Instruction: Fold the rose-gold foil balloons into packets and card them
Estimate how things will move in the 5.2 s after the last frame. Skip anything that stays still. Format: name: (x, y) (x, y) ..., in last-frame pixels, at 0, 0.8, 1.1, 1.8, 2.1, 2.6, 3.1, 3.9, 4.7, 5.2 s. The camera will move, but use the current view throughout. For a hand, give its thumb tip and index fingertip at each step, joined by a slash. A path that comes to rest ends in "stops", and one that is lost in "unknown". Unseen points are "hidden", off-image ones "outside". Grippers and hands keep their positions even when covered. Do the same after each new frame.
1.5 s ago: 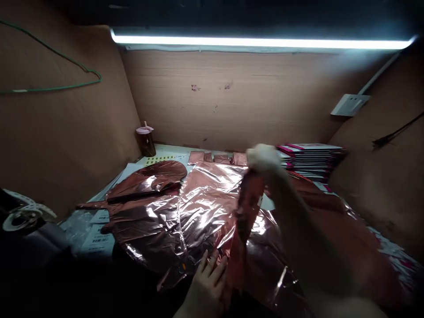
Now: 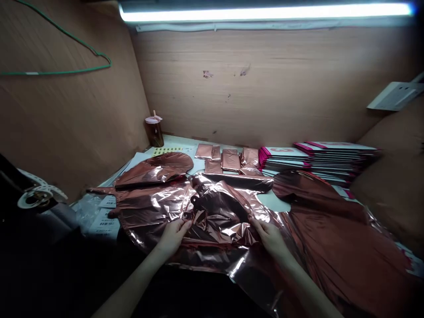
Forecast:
rose-gold foil balloon: (222, 212) (226, 214) (228, 218) (227, 228) (231, 224) (229, 222) (225, 224) (231, 242) (216, 246) (219, 234)
left hand: (192, 222)/(192, 226) (231, 265)/(232, 233) (220, 269)/(229, 235) (188, 219)/(188, 225) (219, 230)/(224, 220) (222, 235)/(219, 215) (224, 240)/(222, 221) (221, 241)/(219, 223) (210, 282)/(220, 265) (206, 255)/(211, 248)
right hand: (252, 218)/(256, 234) (254, 225)/(254, 231) (257, 251)/(244, 240) (259, 231)/(265, 240) (259, 229)/(265, 238) (239, 244)/(236, 224) (228, 196)/(230, 196) (236, 255)/(233, 253) (242, 281)/(222, 272) (236, 250)/(231, 254)

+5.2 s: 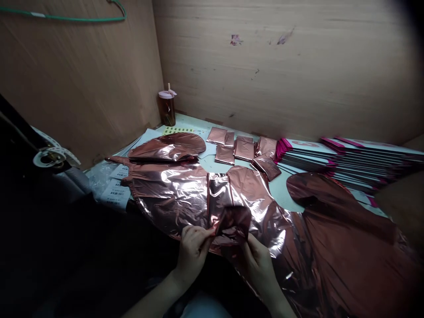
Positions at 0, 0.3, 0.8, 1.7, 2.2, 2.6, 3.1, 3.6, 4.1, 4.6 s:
rose-gold foil balloon: (227, 219) (223, 208) (222, 248) (220, 209) (221, 212) (217, 215) (225, 152) stops
rose-gold foil balloon: hidden hidden hidden hidden hidden hidden hidden (172, 156) (182, 149) (193, 161)
left hand: (210, 236)/(216, 230) (212, 227)/(219, 207) (208, 254)/(218, 252) (217, 210)/(216, 201) (198, 189)/(203, 182) (192, 174)/(194, 164) (147, 186)/(146, 175) (164, 137)/(159, 139) (185, 153)/(181, 147) (197, 164)/(190, 163)
right hand: (241, 236)/(234, 239) (236, 220)/(233, 207) (241, 275)/(228, 254) (222, 215)/(220, 199) (210, 227)/(220, 201) (208, 236)/(206, 211) (218, 158)/(222, 147) (207, 159)/(209, 152) (184, 133)/(186, 143) (197, 149)/(202, 157)

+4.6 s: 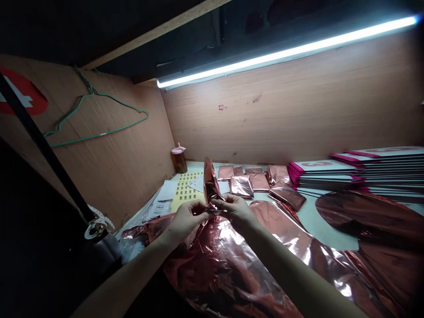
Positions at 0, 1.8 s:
rose-gold foil balloon: (212, 210) (298, 266)
left hand: (217, 214)/(209, 212) (293, 294)/(278, 265)
right hand: (214, 200)/(219, 204) outside

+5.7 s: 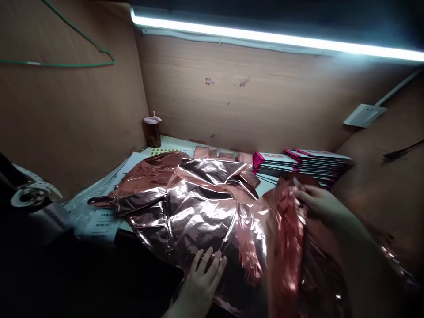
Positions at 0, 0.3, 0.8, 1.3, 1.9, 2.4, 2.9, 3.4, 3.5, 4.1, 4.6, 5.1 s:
rose-gold foil balloon: (222, 225) (201, 219) (205, 215) (205, 225) (204, 217) (214, 233) (217, 233) (219, 229) (219, 231) (216, 234) (205, 244) (208, 248)
left hand: (215, 277)/(226, 261) (219, 286)/(231, 270) (209, 301)/(221, 286) (179, 238)/(178, 246) (219, 255)/(217, 228) (169, 249)/(173, 254) (199, 233)/(201, 219) (216, 240)/(214, 219) (216, 239)/(214, 219) (208, 247)/(203, 241) (208, 231)/(202, 213) (200, 277)/(212, 253)
right hand: (288, 188)/(290, 195) (183, 164)/(184, 168) (233, 233)/(219, 220) (236, 226)/(233, 231) (230, 226)/(227, 220) (257, 267)/(245, 252) (241, 230)/(247, 235) (225, 241)/(221, 223) (235, 235)/(234, 217) (225, 235)/(214, 232) (222, 282)/(205, 262) (228, 274)/(209, 255)

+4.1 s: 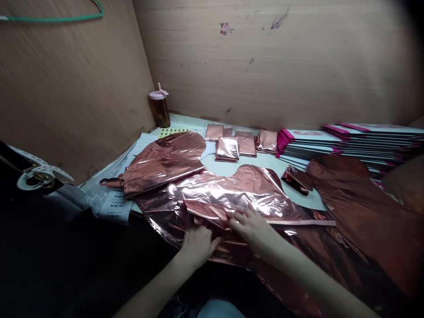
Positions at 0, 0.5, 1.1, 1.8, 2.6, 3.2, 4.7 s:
rose-gold foil balloon: (229, 221) (216, 231) (219, 236) (217, 205) (215, 231) (218, 212) (215, 214)
folded rose-gold foil packet: (297, 179) (297, 179) (297, 179) (297, 179) (297, 179) (297, 179) (287, 174)
left hand: (219, 233)/(214, 226) (219, 217)/(214, 198) (210, 262)/(224, 241) (211, 229)/(214, 207) (204, 235)/(209, 233) (208, 209)/(205, 198) (214, 200)/(203, 186)
right hand: (239, 224)/(226, 220) (233, 270)/(215, 250) (240, 264)/(220, 243) (227, 207)/(224, 201) (230, 241)/(217, 230) (228, 199)/(228, 206) (290, 184)/(281, 171)

